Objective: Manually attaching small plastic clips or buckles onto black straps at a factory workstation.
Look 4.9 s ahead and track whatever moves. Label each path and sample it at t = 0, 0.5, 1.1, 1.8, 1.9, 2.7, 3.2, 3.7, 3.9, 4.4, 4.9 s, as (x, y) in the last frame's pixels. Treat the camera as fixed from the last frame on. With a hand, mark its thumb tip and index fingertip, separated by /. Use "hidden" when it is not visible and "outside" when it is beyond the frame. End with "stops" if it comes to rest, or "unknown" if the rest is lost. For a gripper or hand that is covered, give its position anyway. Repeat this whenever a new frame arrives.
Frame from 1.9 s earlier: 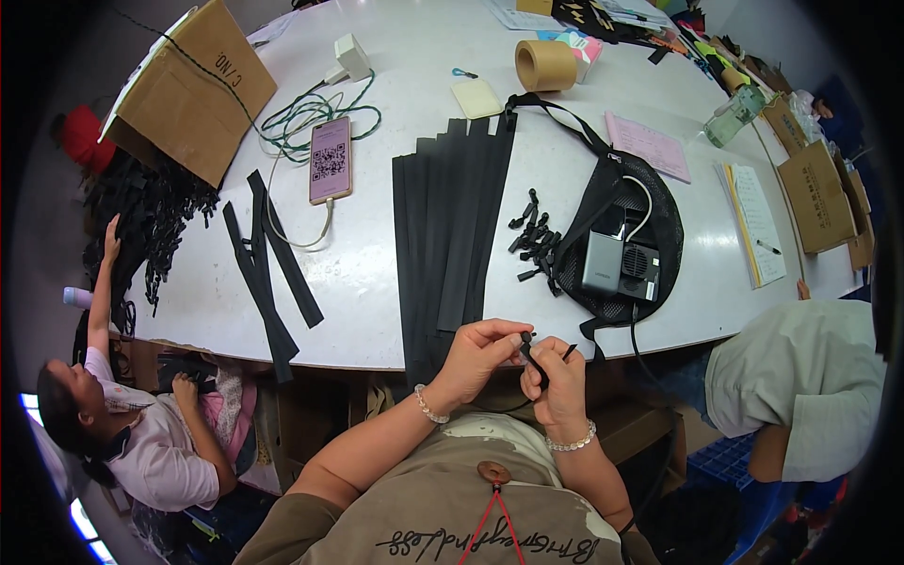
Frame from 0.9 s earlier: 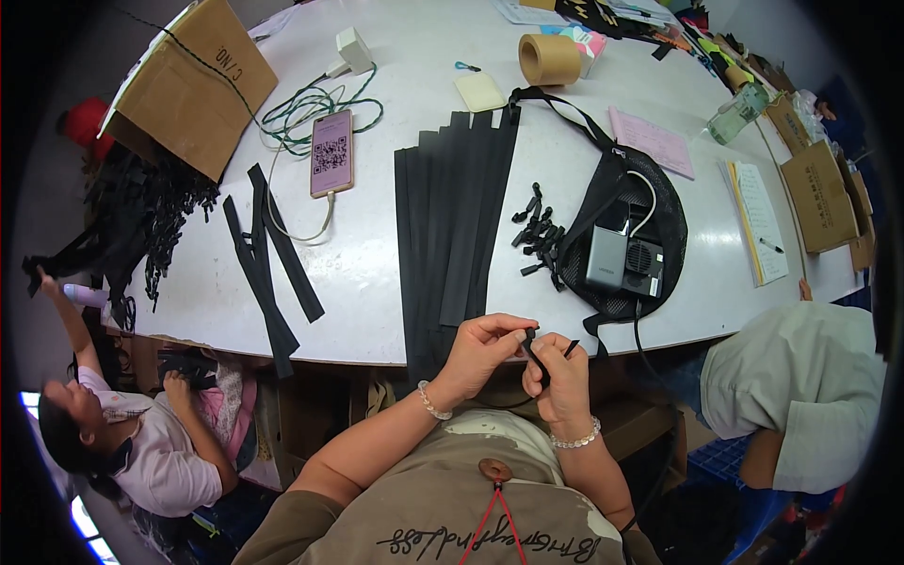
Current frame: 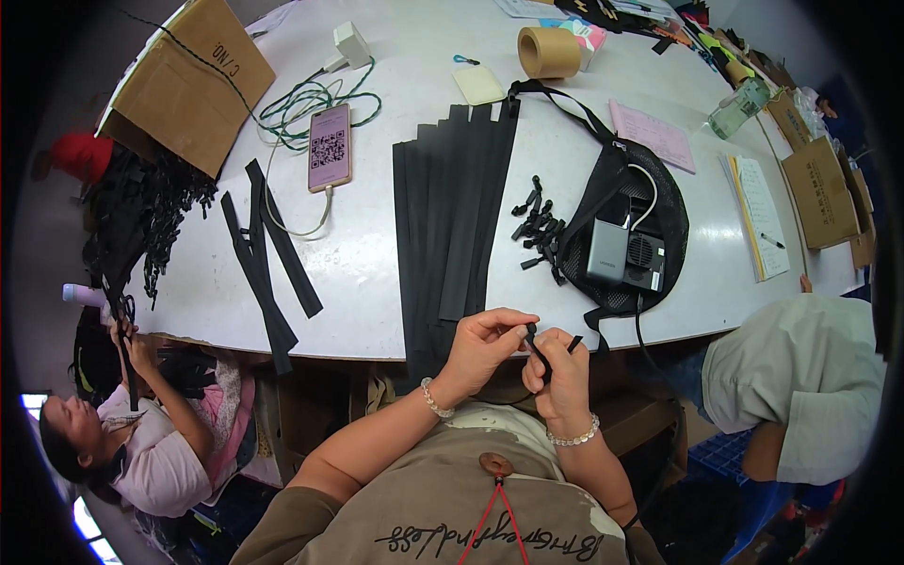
black zipper tape strip: (545, 367) (542, 360) (504, 341) (487, 367) (500, 378) (526, 388) (516, 369) (516, 384) stops
small black zipper slider with pull: (531, 329) (535, 322) (530, 324) (492, 296) (514, 316) (522, 337) stops
left hand: (524, 330)/(535, 319) (526, 325)/(537, 315) (503, 305)/(511, 310) (482, 297)/(494, 286) (503, 317)/(518, 308) (516, 334)/(528, 333) (510, 331)/(522, 331) (517, 335)/(529, 336) stops
right hand: (543, 337)/(539, 352) (543, 330)/(538, 342) (533, 355)/(535, 350) (546, 375)/(543, 373) (552, 350)/(553, 362) (533, 359)/(548, 377) (527, 351)/(537, 368) stops

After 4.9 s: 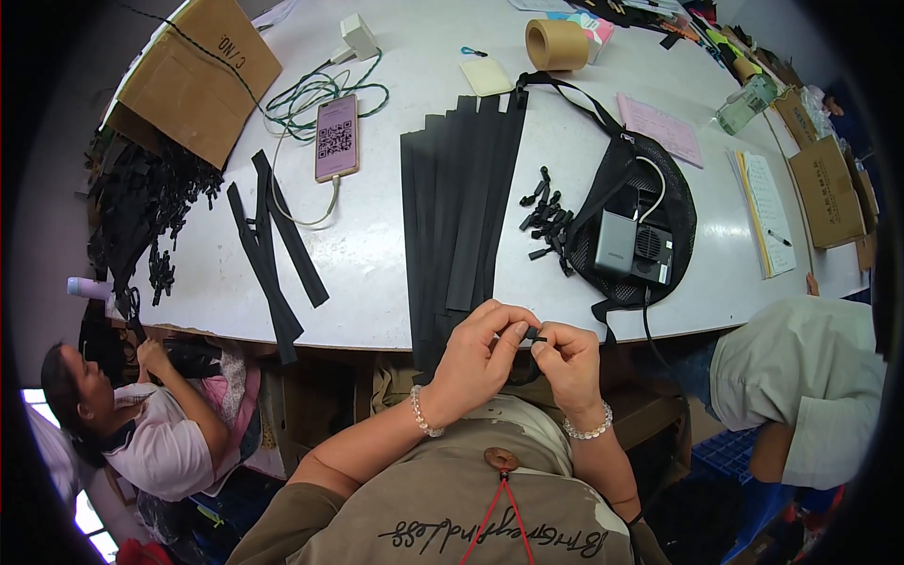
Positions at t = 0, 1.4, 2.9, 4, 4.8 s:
black zipper tape strip: (524, 377) (526, 377) (532, 348) (526, 335) (518, 350)
small black zipper slider with pull: (531, 333) (531, 332) (533, 325) (521, 309) (526, 318)
left hand: (522, 327)/(532, 327) (526, 324)/(538, 328) (531, 336)/(532, 322) (523, 317)/(531, 300) (516, 315)/(536, 311)
right hand: (536, 345)/(544, 362) (537, 343)/(543, 361) (545, 332)/(542, 316) (537, 332)/(537, 321) (538, 330)/(533, 338)

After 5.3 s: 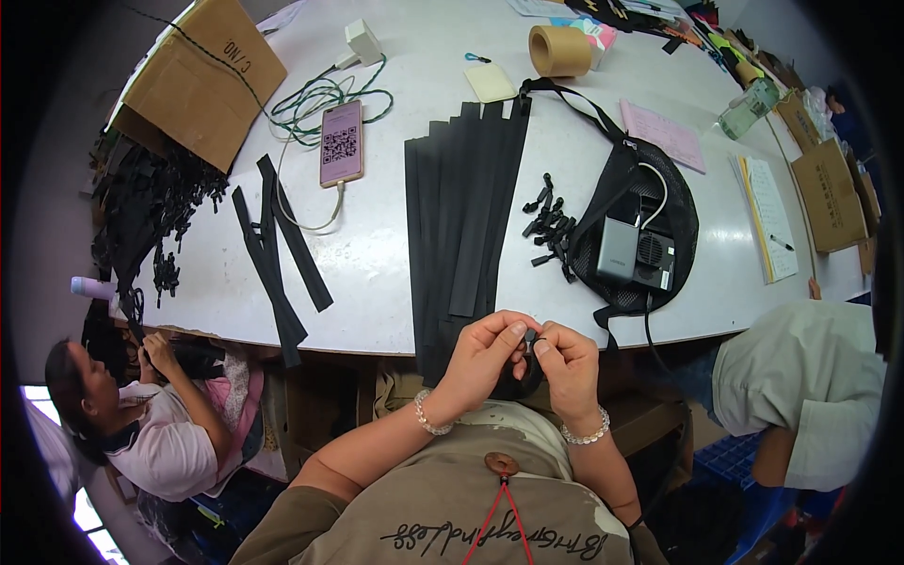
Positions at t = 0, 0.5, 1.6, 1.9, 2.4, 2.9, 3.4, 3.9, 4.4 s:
black zipper tape strip: (525, 379) (526, 376) (529, 371) (534, 376) (529, 390) (527, 388) (529, 384) (532, 383) (540, 398)
small black zipper slider with pull: (530, 336) (531, 337) (538, 335) (541, 353) (530, 365) (529, 360) (530, 364) (533, 365) (547, 376)
left hand: (524, 324)/(539, 333) (526, 324)/(539, 335) (530, 344)/(538, 328) (527, 364)/(532, 354) (522, 379)/(521, 374) (521, 366)/(524, 364) (521, 365)/(524, 363) (524, 365)/(529, 366) (540, 382)/(551, 365)
right hand: (538, 343)/(537, 360) (542, 339)/(538, 355) (545, 348)/(547, 356) (552, 364)/(550, 370) (541, 372)/(540, 373) (540, 362)/(539, 365) (541, 362)/(540, 366) (541, 366)/(541, 369) (553, 383)/(557, 384)

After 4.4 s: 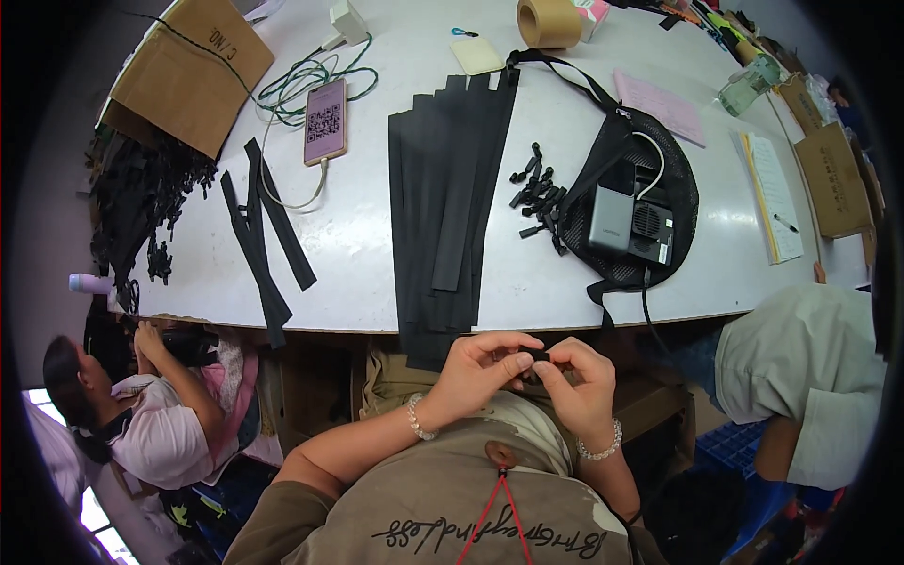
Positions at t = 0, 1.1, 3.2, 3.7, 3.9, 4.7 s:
black zipper tape strip: (530, 379) (522, 370) (524, 360) (527, 352) (527, 349) (528, 340)
small black zipper slider with pull: (537, 355) (521, 331) (528, 331) (532, 324) (532, 322) (537, 318)
left hand: (530, 361)/(542, 343) (509, 326)/(523, 323) (519, 347)/(526, 324) (526, 338)/(530, 304) (526, 339)/(529, 302) (524, 328)/(525, 318)
right hand: (543, 363)/(548, 363) (527, 343)/(532, 359) (537, 344)/(536, 346) (538, 331)/(533, 319) (539, 327)/(534, 316) (549, 319)/(539, 308)

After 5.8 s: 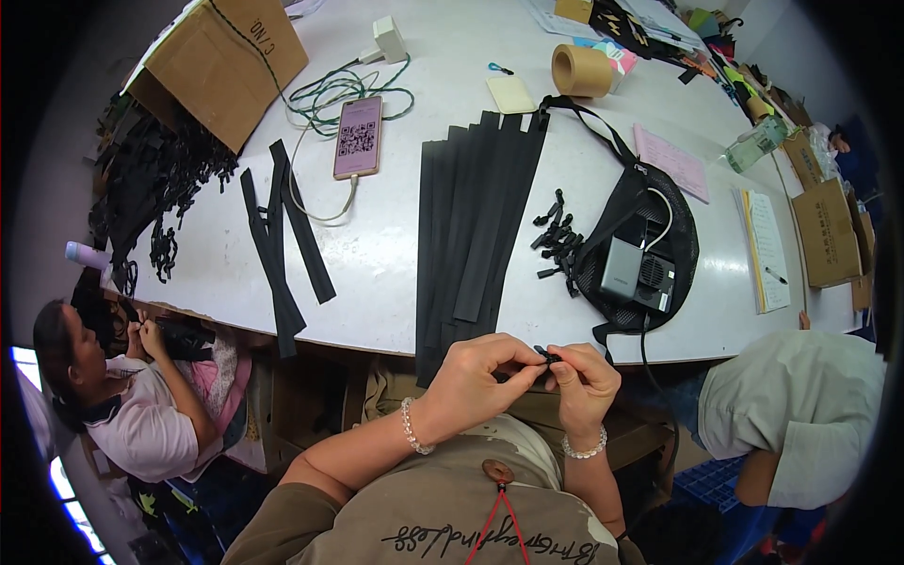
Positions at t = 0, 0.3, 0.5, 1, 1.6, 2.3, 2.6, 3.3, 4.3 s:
black zipper tape strip: (541, 370) (542, 373) (541, 374) (541, 377) (542, 374) (531, 382) (524, 384) (528, 375) (522, 395)
small black zipper slider with pull: (545, 356) (546, 360) (544, 361) (547, 361) (545, 358) (539, 361) (532, 360) (532, 352) (523, 374)
left hand: (537, 370)/(537, 362) (535, 370)/(535, 365) (534, 371)/(531, 365) (535, 371)/(532, 367) (535, 371)/(533, 365) (529, 368)/(529, 364) (525, 366)/(525, 364) (522, 352)/(533, 338) (512, 378)/(517, 378)
right hand: (552, 363)/(555, 349) (552, 366)/(554, 351) (550, 368)/(549, 353) (556, 365)/(550, 352) (554, 365)/(554, 350) (548, 369)/(547, 357) (546, 367)/(543, 357) (542, 359)/(539, 357) (534, 380)/(533, 380)

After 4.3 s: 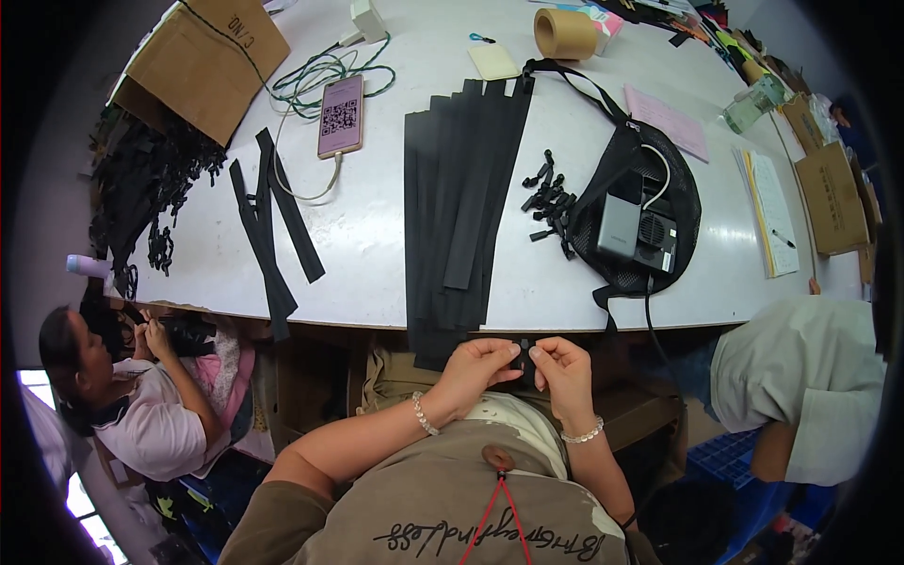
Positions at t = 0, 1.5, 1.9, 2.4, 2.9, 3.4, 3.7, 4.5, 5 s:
black zipper tape strip: (524, 367) (524, 365) (523, 369) (525, 362) (531, 339) (536, 288) (537, 283) (541, 304) (540, 290)
small black zipper slider with pull: (524, 345) (529, 347) (530, 351) (527, 341) (545, 310) hidden hidden hidden hidden
left hand: (513, 349)/(518, 350) (513, 354)/(520, 346) (517, 355)/(523, 350) (515, 340)/(522, 341) (542, 314)/(543, 310) (532, 243)/(531, 250) (534, 234)/(534, 243) (556, 239)/(556, 263) (541, 247)/(554, 245)
right hand: (535, 351)/(534, 350) (537, 358)/(538, 350) (541, 361)/(542, 358) (540, 340)/(539, 345) (556, 323)/(546, 302) (540, 263)/(529, 259) (545, 256)/(534, 253) (553, 283)/(546, 280) (545, 313)/(532, 315)

